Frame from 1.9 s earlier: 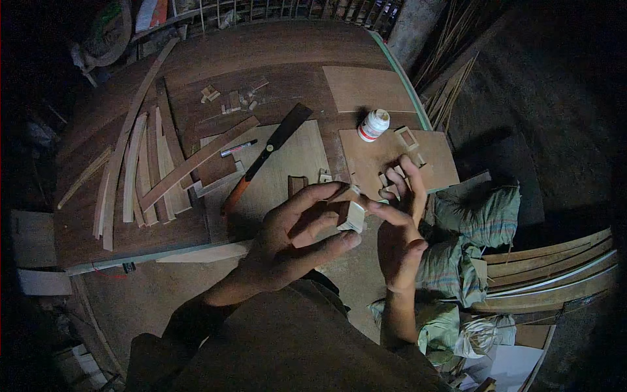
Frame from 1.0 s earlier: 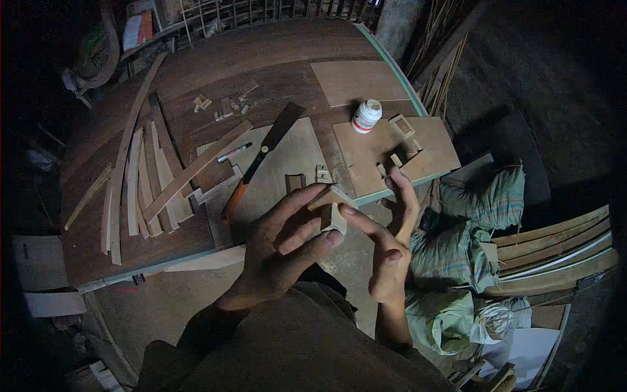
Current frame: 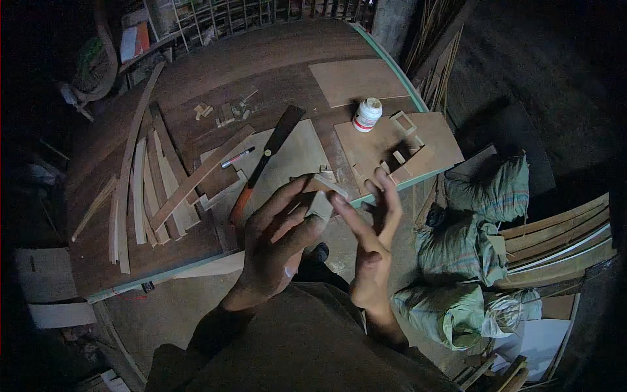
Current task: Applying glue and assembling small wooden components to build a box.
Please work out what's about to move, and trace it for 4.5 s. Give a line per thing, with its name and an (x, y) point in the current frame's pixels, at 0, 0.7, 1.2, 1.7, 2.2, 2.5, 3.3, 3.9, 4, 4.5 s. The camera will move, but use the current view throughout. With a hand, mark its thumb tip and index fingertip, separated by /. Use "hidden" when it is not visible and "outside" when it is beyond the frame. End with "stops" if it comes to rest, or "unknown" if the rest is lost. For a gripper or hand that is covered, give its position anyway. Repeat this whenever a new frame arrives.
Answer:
small glued wooden assembly: (323, 199) (342, 213) (339, 210) (357, 221) (345, 220) (350, 222) (322, 186) (324, 181) (327, 182) (334, 185)
left hand: (317, 220)/(315, 179) (343, 246)/(332, 187) (339, 236)/(327, 185) (356, 252)/(360, 199) (347, 251)/(348, 198) (350, 251)/(347, 196) (322, 215)/(311, 166) (326, 211)/(317, 161) (329, 214)/(320, 163) (335, 212)/(326, 165)
right hand: (377, 262)/(340, 205) (406, 261)/(346, 205) (435, 237)/(389, 191) (407, 255)/(360, 219) (461, 248)/(392, 211) (439, 258)/(358, 219) (425, 236)/(374, 178) (425, 208)/(345, 179) (428, 216)/(361, 168) (423, 229)/(372, 180)

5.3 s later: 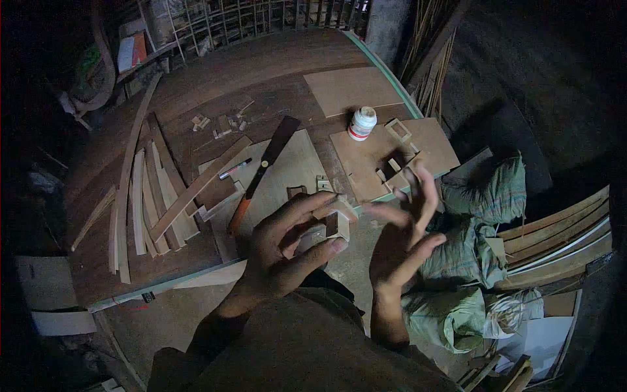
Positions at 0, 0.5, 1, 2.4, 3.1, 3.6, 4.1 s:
small glued wooden assembly: (337, 217) (334, 219) (314, 186) (316, 189) (318, 194) stops
left hand: (337, 248)/(330, 198) (330, 244)/(322, 194) (303, 205)/(314, 180) (320, 204)/(311, 168) (318, 212)/(312, 174) (315, 216)/(312, 178) (311, 217)/(308, 177)
right hand: (438, 247)/(382, 179) (423, 274)/(364, 208) (357, 237)/(366, 203) (320, 217)/(350, 192) (318, 223)/(354, 202) (328, 226)/(326, 194) (337, 238)/(336, 201)

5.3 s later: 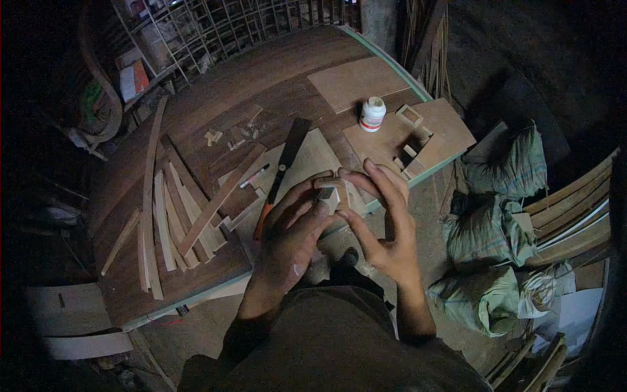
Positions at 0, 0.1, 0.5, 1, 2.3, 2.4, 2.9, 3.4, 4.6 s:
small glued wooden assembly: (330, 194) (331, 193) (331, 193) (330, 191) (339, 198) (342, 199) (344, 199) (338, 192) (326, 191)
left hand: (320, 206)/(329, 178) (322, 205)/(330, 179) (324, 204)/(331, 180) (314, 205)/(320, 178) (325, 215)/(324, 180) (330, 213)/(329, 178) (334, 214)/(329, 182) (324, 206)/(322, 172) (327, 213)/(316, 169)
right hand: (346, 217)/(367, 164) (348, 217)/(364, 165) (341, 232)/(339, 189) (345, 258)/(341, 212) (381, 241)/(360, 191) (375, 241)/(356, 193) (370, 243)/(352, 201) (364, 230)/(365, 197) (347, 232)/(336, 195)

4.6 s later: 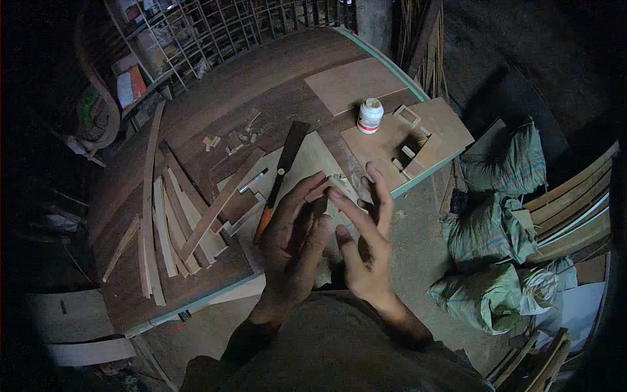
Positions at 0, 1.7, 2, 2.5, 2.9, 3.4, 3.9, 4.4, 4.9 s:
small glued wooden assembly: (325, 198) (335, 201) (336, 199) (334, 206) (323, 204) (331, 200) (323, 204) (323, 214) (321, 205)
left hand: (327, 220)/(314, 175) (338, 220)/(334, 190) (339, 218)/(334, 187) (339, 228)/(325, 189) (329, 228)/(316, 189) (337, 224)/(325, 185) (332, 228)/(318, 188) (329, 239)/(314, 199) (327, 229)/(310, 188)
right hand: (347, 237)/(335, 201) (351, 216)/(364, 193) (352, 215)/(365, 191) (360, 214)/(333, 200) (384, 204)/(358, 192) (383, 201)/(362, 189) (343, 208)/(349, 186) (357, 215)/(332, 206) (374, 204)/(367, 185)

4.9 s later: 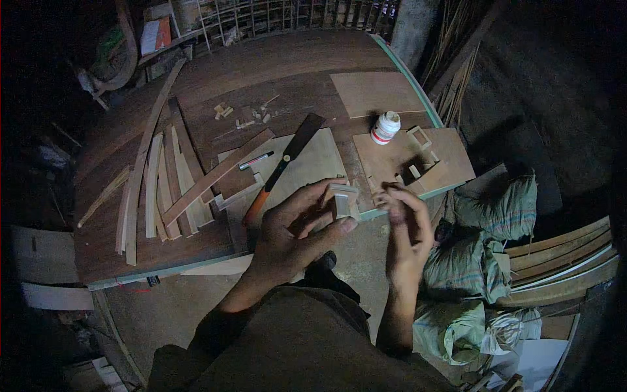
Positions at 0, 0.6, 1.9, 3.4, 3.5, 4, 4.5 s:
small glued wooden assembly: (344, 201) (347, 208) (336, 216) (297, 217) stops
left hand: (346, 226)/(336, 181) (354, 234)/(349, 188) (342, 234)/(338, 204) (303, 229)/(300, 212) (301, 228)/(297, 214) (284, 218)/(283, 203) (321, 214)/(328, 210)
right hand: (391, 212)/(390, 193) (373, 218)/(371, 200) (386, 221)/(367, 209) (381, 237)/(381, 241) (382, 238)/(381, 242) (333, 229)/(333, 216) (254, 207)/(258, 221)

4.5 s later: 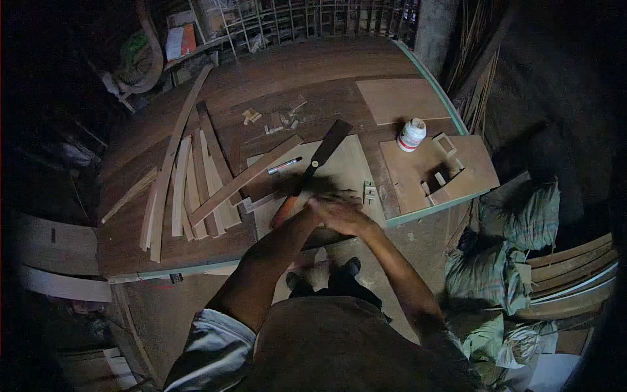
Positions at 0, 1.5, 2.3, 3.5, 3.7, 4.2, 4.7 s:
larger open wooden box: (448, 181) (448, 181) (462, 175) (450, 181) (449, 183) (445, 175) (424, 179)
left hand: (348, 219)/(355, 216) (319, 164)/(354, 172) (459, 194)/(451, 172) (453, 184)/(445, 175) (450, 181)/(443, 173) (427, 170)/(422, 174) (381, 184)/(385, 181)
right hand: (284, 209)/(286, 223) (388, 238)/(373, 230) (449, 228)/(441, 226) (450, 205)/(444, 202) (449, 204)/(443, 201) (455, 183)/(446, 181) (450, 174)/(438, 175)

